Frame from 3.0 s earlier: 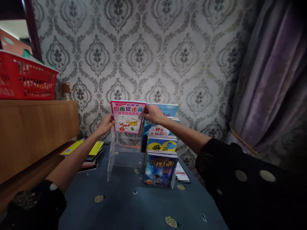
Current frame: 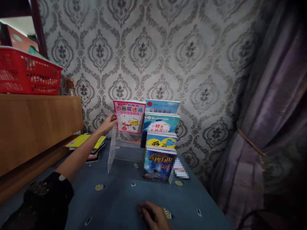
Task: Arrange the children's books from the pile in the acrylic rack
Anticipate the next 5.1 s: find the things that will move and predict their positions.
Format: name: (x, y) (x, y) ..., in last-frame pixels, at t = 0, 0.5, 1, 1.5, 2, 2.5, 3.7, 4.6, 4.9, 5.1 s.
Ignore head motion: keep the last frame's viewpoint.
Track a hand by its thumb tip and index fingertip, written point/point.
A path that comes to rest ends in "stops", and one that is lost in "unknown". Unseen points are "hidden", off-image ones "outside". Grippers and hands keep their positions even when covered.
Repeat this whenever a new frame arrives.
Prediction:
yellow math workbook: (84, 141) (84, 141) (86, 142) (80, 168) (72, 211) (76, 222) outside outside stops
left hand: (119, 120)/(118, 116) (104, 150)/(102, 143) (93, 153)/(96, 148) (53, 205)/(77, 187) (60, 211)/(65, 194) (69, 209)/(73, 192) (118, 207)/(118, 192) (136, 203)/(143, 194) stops
right hand: (142, 207)/(137, 208) (142, 205)/(136, 206) (141, 206)/(136, 208) (139, 208)/(135, 210) (140, 210)/(134, 211) (141, 211)/(134, 210) (146, 208)/(141, 200) (145, 210)/(139, 204) (144, 211)/(139, 201) (143, 210)/(137, 198)

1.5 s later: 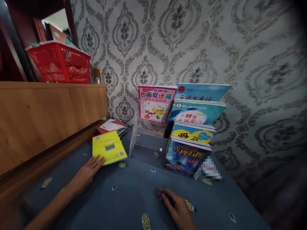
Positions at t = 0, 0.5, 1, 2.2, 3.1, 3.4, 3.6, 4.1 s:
yellow math workbook: (108, 147) (104, 178) (106, 186) (149, 216) (147, 217) stops
left hand: (91, 170)/(106, 161) (95, 175)/(97, 164) (101, 176)/(102, 164) (139, 186)/(139, 174) (157, 187)/(163, 181) (158, 189)/(165, 182) (158, 189)/(164, 182) (157, 186)/(162, 180)
right hand: (160, 192)/(155, 192) (161, 194)/(155, 193) (162, 195)/(155, 193) (166, 194)/(161, 185) (165, 195)/(159, 189) (165, 196)/(160, 186) (163, 195)/(158, 183) (164, 189)/(159, 183)

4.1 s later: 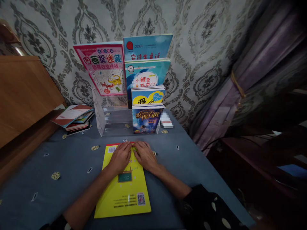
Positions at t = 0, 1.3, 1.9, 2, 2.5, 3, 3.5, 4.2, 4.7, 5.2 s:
left hand: (130, 150)/(133, 144) (126, 150)/(128, 145) (135, 151)/(140, 144) (135, 151)/(140, 144) (135, 151)/(140, 144) (135, 151)/(141, 145) (134, 152)/(141, 149) (116, 151)/(121, 147) (113, 152)/(117, 147) (130, 150)/(136, 145)
right hand: (135, 151)/(131, 147) (141, 147)/(135, 142) (142, 146)/(136, 139) (142, 146)/(136, 139) (143, 145)/(136, 138) (143, 146)/(137, 139) (142, 147)/(135, 139) stops

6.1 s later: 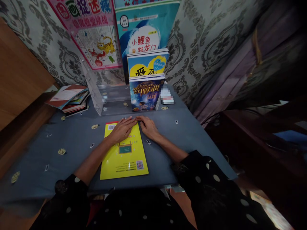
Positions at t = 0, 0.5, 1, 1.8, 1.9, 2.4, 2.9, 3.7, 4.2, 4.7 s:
yellow math workbook: (123, 148) (123, 148) (123, 148) (123, 148) (124, 145) (125, 135) stops
left hand: (130, 128)/(137, 123) (130, 130)/(140, 126) (132, 139)/(143, 136) (141, 178)/(148, 169) (141, 175)/(149, 167) (142, 160)/(149, 153) (121, 130)/(126, 124) (107, 123)/(114, 118) stops
right hand: (141, 123)/(134, 119) (142, 123)/(134, 118) (141, 123)/(134, 119) (141, 124)/(134, 120) (141, 124)/(134, 120) (141, 124)/(135, 121) (139, 126)/(135, 124) (109, 138)/(103, 134) (111, 168)/(102, 156) (136, 136)/(130, 128)

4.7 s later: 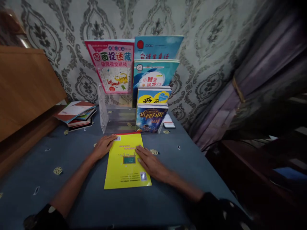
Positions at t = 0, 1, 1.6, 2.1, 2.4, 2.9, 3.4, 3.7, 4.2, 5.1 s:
left hand: (112, 142)/(118, 138) (125, 141)/(129, 137) (137, 139)/(143, 136) (139, 153)/(147, 150) (142, 179)/(153, 179) (142, 183)/(153, 184) (138, 169)/(144, 163) (117, 146)/(119, 139) (116, 145)/(119, 139) (114, 141)/(117, 137)
right hand: (138, 160)/(133, 150) (141, 141)/(137, 134) (144, 139)/(139, 131) (142, 139)/(138, 133) (142, 140)/(138, 133) (141, 141)/(137, 136) (141, 142)/(136, 137) (140, 142)/(136, 137) (136, 158)/(131, 152) (109, 185)/(103, 177)

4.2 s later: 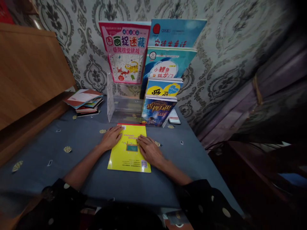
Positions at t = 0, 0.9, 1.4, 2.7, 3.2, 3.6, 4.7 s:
yellow math workbook: (130, 146) (130, 146) (130, 146) (127, 177) (131, 162) (133, 153) (130, 156)
left hand: (121, 133)/(124, 128) (119, 129)/(122, 126) (119, 130)/(122, 126) (121, 153)/(126, 145) (111, 145)/(120, 148) unknown
right hand: (139, 146)/(134, 141) (113, 166)/(108, 159) (133, 141)/(130, 135) (144, 204)/(133, 193) (163, 173)/(152, 162) (145, 135)/(145, 139) (144, 142)/(147, 134)

